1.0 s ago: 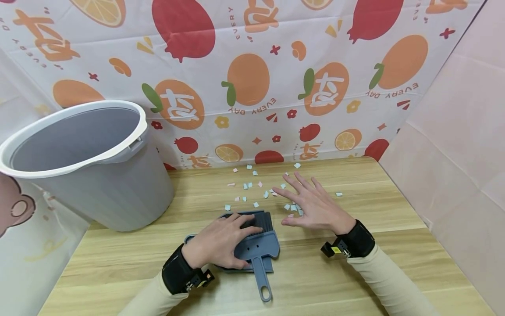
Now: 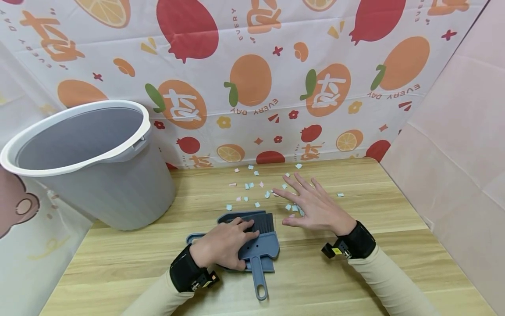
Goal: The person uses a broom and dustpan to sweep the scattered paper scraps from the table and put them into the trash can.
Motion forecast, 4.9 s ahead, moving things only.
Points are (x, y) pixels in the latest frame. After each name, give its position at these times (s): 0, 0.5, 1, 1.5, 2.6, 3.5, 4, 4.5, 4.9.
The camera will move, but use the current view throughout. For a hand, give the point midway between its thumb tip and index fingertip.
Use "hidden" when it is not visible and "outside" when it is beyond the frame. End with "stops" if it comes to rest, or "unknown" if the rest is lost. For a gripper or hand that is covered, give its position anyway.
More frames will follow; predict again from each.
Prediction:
blue-gray hand brush: (257, 245) (257, 239) (257, 224) (254, 224) (246, 205) (246, 200) (245, 197) (259, 197) (270, 204)
left hand: (248, 253) (249, 244) (245, 231) (240, 231) (228, 213) (228, 209) (231, 201) (247, 200) (258, 205)
right hand: (275, 208) (275, 207) (277, 206) (277, 205) (284, 197) (317, 162) (301, 172) (289, 181) (284, 186)

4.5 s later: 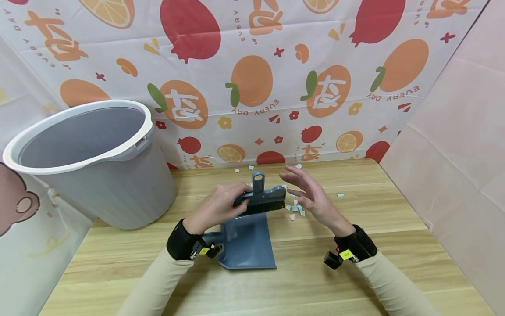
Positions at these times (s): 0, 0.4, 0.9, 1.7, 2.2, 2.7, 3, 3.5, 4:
blue-gray hand brush: (260, 197) (271, 204) (278, 210) (278, 210) (278, 212) (292, 199) (295, 196) stops
left hand: (247, 199) (259, 205) (268, 211) (262, 201) (261, 203) (251, 201) (235, 211) (211, 234) (209, 250)
right hand: (290, 181) (285, 186) (275, 195) (271, 207) (274, 208) (290, 196) stops

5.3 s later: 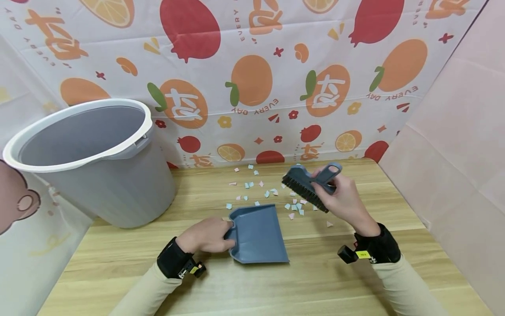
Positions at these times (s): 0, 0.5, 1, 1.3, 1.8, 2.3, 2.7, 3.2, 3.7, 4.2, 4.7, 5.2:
blue-gray hand brush: (310, 183) (331, 179) (338, 176) (336, 180) (327, 187) (311, 197) (317, 189) (311, 190) (306, 191) (304, 196) (301, 202) (302, 212)
pile of pastel paper scraps: (297, 206) (297, 206) (297, 206) (297, 206) (297, 206) (293, 210) (294, 209) (294, 209) (294, 209) (294, 209) (294, 212) (295, 219)
right hand: (312, 182) (337, 182) (345, 183) (342, 186) (331, 194) (316, 204) (324, 196) (319, 198) (316, 200) (313, 202) (311, 208) (312, 216)

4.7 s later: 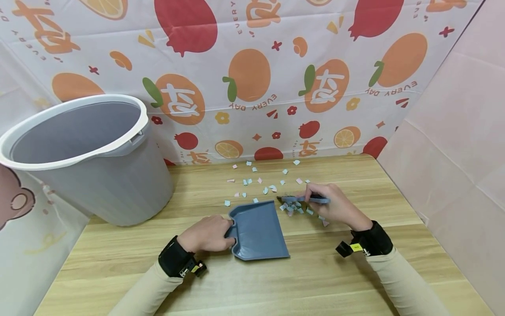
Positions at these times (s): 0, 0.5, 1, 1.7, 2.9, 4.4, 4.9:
blue-gray hand brush: (300, 199) (301, 209) (304, 213) (310, 200) (333, 202) (308, 210) (286, 215)
pile of pastel paper scraps: (293, 209) (294, 216) (296, 222) (298, 219) (298, 219) (293, 219) (277, 227)
right hand: (309, 205) (311, 213) (314, 217) (319, 207) (331, 193) (305, 197) (282, 203)

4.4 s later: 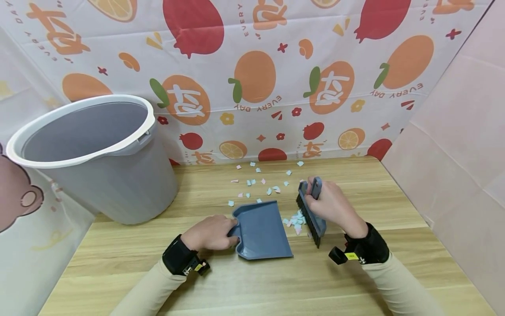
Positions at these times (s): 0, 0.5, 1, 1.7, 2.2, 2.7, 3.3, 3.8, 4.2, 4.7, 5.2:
blue-gray hand brush: (312, 211) (290, 216) (283, 217) (308, 206) (304, 211) (293, 215) (286, 218) (302, 204) (303, 205) (292, 217) (283, 223)
pile of pastel paper scraps: (297, 220) (281, 228) (268, 232) stops
right hand: (309, 198) (286, 204) (278, 204) (306, 194) (300, 200) (287, 204) (283, 205) (301, 192) (301, 192) (287, 205) (277, 213)

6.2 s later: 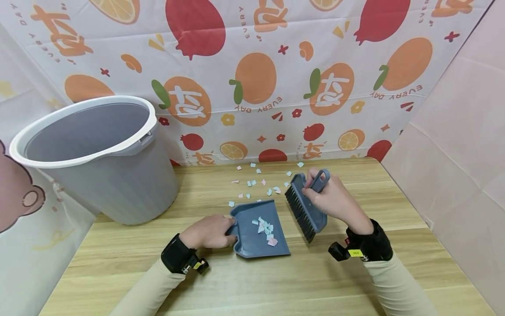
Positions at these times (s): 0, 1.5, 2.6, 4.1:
blue-gray dustpan: (257, 230) (249, 201) (237, 162) (192, 111)
pile of pastel paper scraps: (267, 230) (261, 202) (251, 160) (203, 104)
left hand: (228, 240) (216, 213) (195, 170) (142, 118)

